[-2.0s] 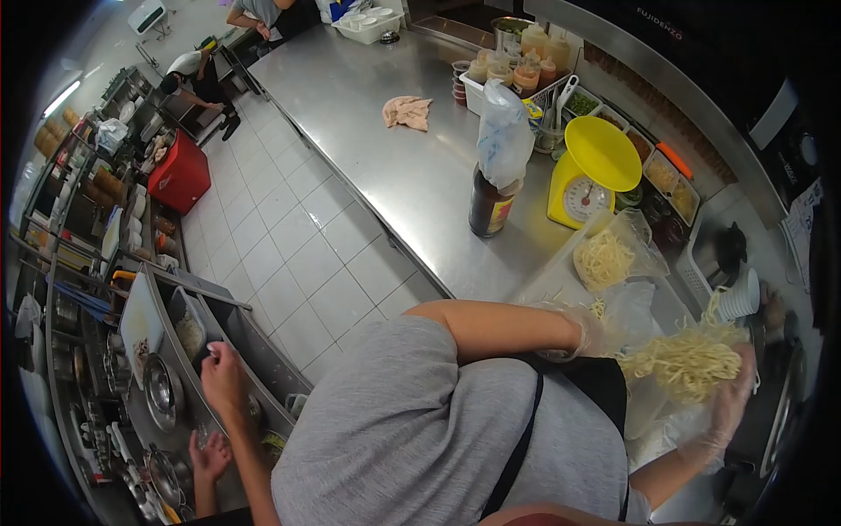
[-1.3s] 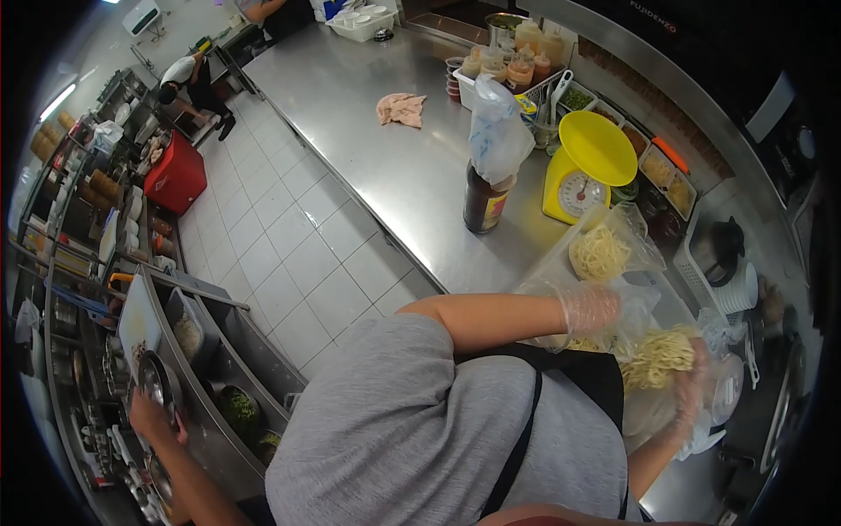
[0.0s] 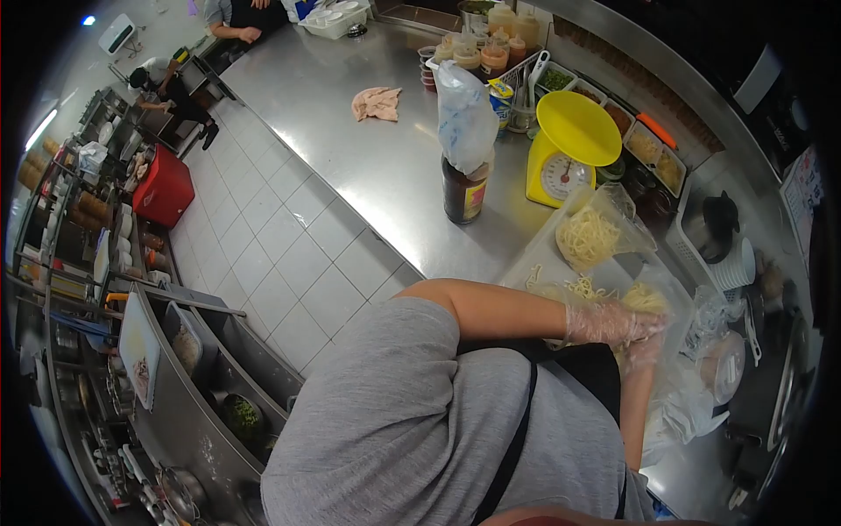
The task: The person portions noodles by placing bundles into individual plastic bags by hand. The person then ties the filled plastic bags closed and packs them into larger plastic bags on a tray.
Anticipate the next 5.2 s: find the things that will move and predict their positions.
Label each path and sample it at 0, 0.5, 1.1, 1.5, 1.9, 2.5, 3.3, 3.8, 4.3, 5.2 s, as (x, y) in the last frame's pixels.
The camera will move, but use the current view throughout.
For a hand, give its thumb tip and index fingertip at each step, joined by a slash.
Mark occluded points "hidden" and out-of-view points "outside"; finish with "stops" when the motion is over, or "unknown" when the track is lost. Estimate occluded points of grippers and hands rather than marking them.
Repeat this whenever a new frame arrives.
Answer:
loose yellow noodles: (640, 301) (669, 312) (668, 332) (663, 319) (683, 317) (721, 313) (658, 296) (702, 317) (734, 331) (666, 313)
small clear plastic bag: (631, 305) (644, 292) (634, 287) (632, 286) (625, 302) (636, 295) (624, 292) (608, 295) (642, 306) (628, 301)
left hand: (625, 342)/(663, 333) (639, 305)/(661, 269) (637, 293)/(654, 267) (632, 289)/(644, 251) (630, 304)/(647, 285) (639, 295)/(650, 280) (621, 280)/(625, 270) (596, 276)/(596, 272) (656, 312)/(653, 286) (621, 290)/(635, 279)
right hand: (653, 306)/(649, 291) (651, 318)/(686, 292) (654, 320)/(658, 300) (644, 306)/(670, 277) (657, 300)/(672, 275) (688, 259)/(698, 261) (624, 309)/(645, 276) (703, 298)/(705, 287) (712, 286)/(716, 268) (626, 325)/(655, 274)

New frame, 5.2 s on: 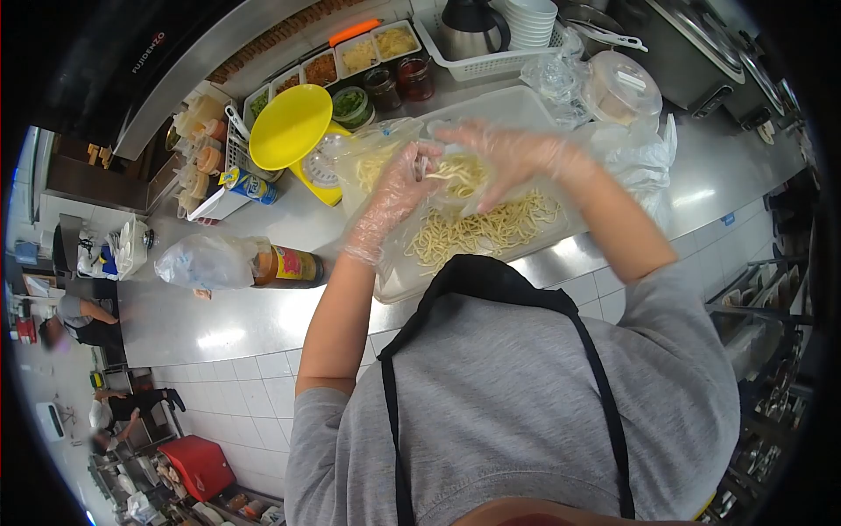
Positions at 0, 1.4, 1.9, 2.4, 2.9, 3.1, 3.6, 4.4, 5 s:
loose yellow noodles: (457, 172) (489, 221) (489, 221) (489, 221) (489, 221) (489, 221) (489, 221) (489, 221) (511, 127)
small clear plastic bag: (457, 180) (448, 180) (451, 187) (449, 179) (464, 177) (419, 144) (260, 127) (263, 127) (272, 144)
left hand: (440, 183)/(439, 160) (417, 189)/(424, 148) (434, 172)/(432, 164) (406, 162)/(423, 147) (432, 174)/(449, 138) (319, 83)/(332, 51) (196, 90)/(202, 83) (210, 99)/(204, 100) (215, 126)/(201, 100)
right hand: (479, 197)/(446, 136) (483, 139)/(466, 108) (457, 118)/(463, 109) (485, 189)/(470, 167) (512, 175)/(506, 153) (506, 175)/(508, 160) (392, 210)/(369, 180) (515, 202)/(505, 191) (545, 65)/(537, 57)

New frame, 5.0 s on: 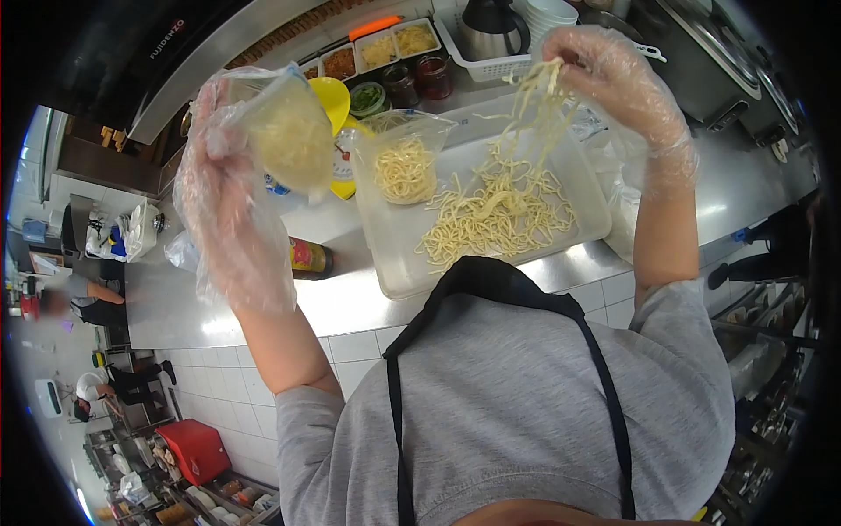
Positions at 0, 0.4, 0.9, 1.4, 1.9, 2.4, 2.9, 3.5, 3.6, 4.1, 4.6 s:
loose yellow noodles: (528, 131) (534, 92) (512, 200) (515, 133) (512, 189) (498, 123) (383, 115) (405, 136) (430, 182) (494, 215) (437, 117)
small clear plastic bag: (289, 135) (424, 181) (452, 200) (459, 198) (451, 198) (456, 194) (461, 191) (448, 195) stops
left hand: (233, 115)/(219, 88) (372, 179)/(366, 136) (423, 195)/(424, 148) (438, 201)/(436, 152) (419, 206)/(420, 156) (429, 199)/(435, 151) (437, 202)/(449, 160) (432, 202)/(423, 154) (431, 207)/(423, 160) (428, 209)/(419, 159) (434, 215)/(431, 160)
right hand: (564, 71)/(556, 62) (553, 10)/outside (524, 172)/(513, 161) (522, 120)/(519, 96) (511, 161)/(512, 142) (523, 90)/(516, 72) outside (406, 138)/(391, 113) (426, 189)/(415, 166) (488, 199)/(476, 173) (454, 99)/(442, 89)

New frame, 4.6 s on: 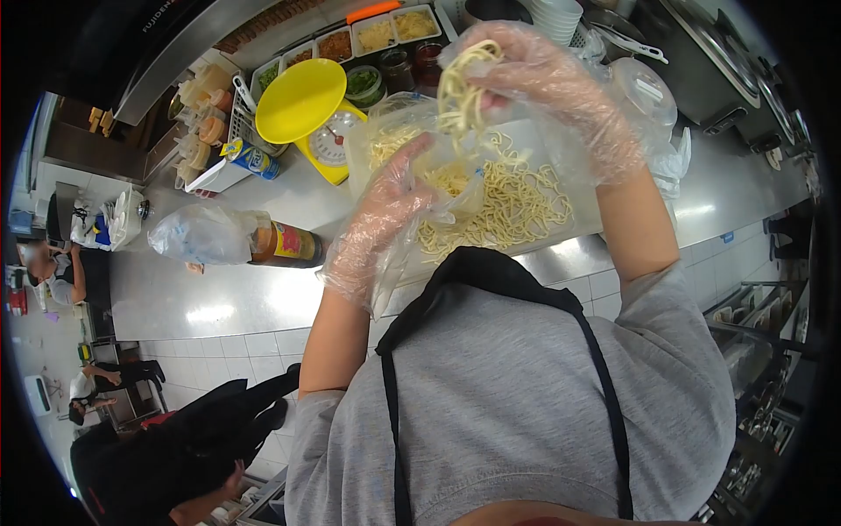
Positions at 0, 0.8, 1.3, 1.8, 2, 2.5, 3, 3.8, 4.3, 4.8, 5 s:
loose yellow noodles: (463, 95) (453, 163) (484, 213) stops
small clear plastic bag: (451, 188) (446, 185) (451, 192) (448, 194) (449, 185) (413, 146) (281, 90) (283, 94) (290, 84) (295, 80) (291, 87)
left hand: (436, 202)/(432, 146) (442, 190)/(423, 144) (439, 185)/(434, 174) (390, 192)/(409, 164) (411, 192)/(424, 143) (322, 123)/(340, 70) (219, 62)/(226, 58) (235, 77)/(225, 72) (244, 66)/(226, 64) (236, 56)/(213, 69) (231, 79)/(213, 81)
right hand: (467, 81)/(454, 71) (484, 181)/(464, 159) (528, 21)/(526, 29) (506, 193)/(497, 164) (492, 185)/(461, 122) (520, 109)/(509, 85) (514, 173)/(508, 148) (428, 175)/(401, 134) (533, 175)/(513, 136) (548, 174)/(534, 144) (549, 176)/(536, 149)

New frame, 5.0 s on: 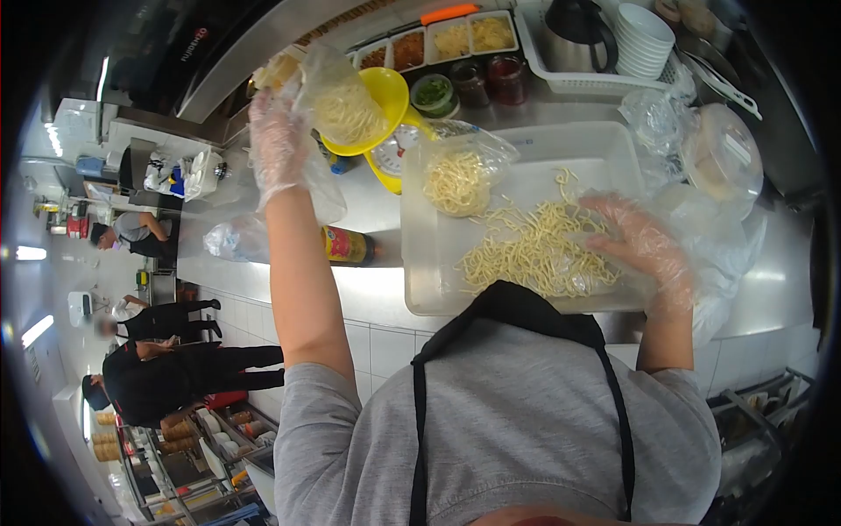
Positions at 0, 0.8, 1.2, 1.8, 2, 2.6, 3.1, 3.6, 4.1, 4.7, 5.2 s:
loose yellow noodles: (539, 250) (580, 247) (571, 242) (560, 279) stops
small clear plastic bag: (346, 105) (436, 215) (440, 240) (451, 247) (456, 249) (456, 256) stops
bunch of blue-printed plastic bags: (238, 238) (238, 238) (238, 238) (238, 238) (238, 238) (238, 238) (244, 248) (232, 232) (229, 229) (227, 227) (187, 213)
left hand: (283, 96)/(270, 91) (369, 197)/(352, 162) (387, 216)/(380, 190) (386, 218)/(383, 199) (384, 223)/(381, 203) (250, 260)/(203, 238) (223, 244)/(204, 231) (296, 259)/(258, 256) (237, 262)/(241, 244) (226, 253)/(227, 238) (227, 258)/(229, 246)
right hand: (597, 243)/(592, 208) (573, 249)/(574, 240) (527, 247)/(536, 226) (485, 253)/(475, 230) (559, 179)/(557, 154) (567, 254)/(569, 229) (373, 250)/(370, 213) (241, 222)/(254, 206) (234, 219)/(243, 214) (222, 209)/(235, 207) (189, 189)/(185, 181)

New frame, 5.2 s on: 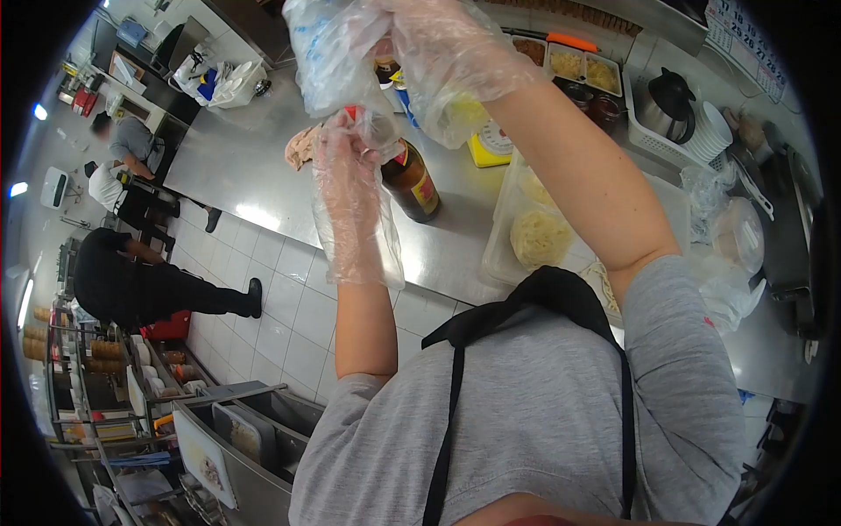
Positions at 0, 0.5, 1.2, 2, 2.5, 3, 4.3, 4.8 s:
bunch of blue-printed plastic bags: (335, 50) (370, 35) (598, 96) (590, 114) (492, 97) (351, 46) (376, 66) (374, 94)
small clear plastic bag: hidden (366, 123) (455, 144) (392, 53) (159, 153) (241, 160) (434, 166) (423, 195)
left hand: (341, 129)/(342, 120) (351, 123)/(351, 128) (384, 151)/(382, 154) (334, 109)/(314, 96) (202, 214)/(191, 216) (223, 237)/(219, 235) (361, 143)/(346, 134) (348, 191)/(334, 178)
right hand: (375, 23)/(368, 15) outside (662, 88)/(647, 77) (651, 83)/(634, 73) (535, 32)/(537, 39) outside (386, 158)/(373, 121) (451, 128)/(460, 116)

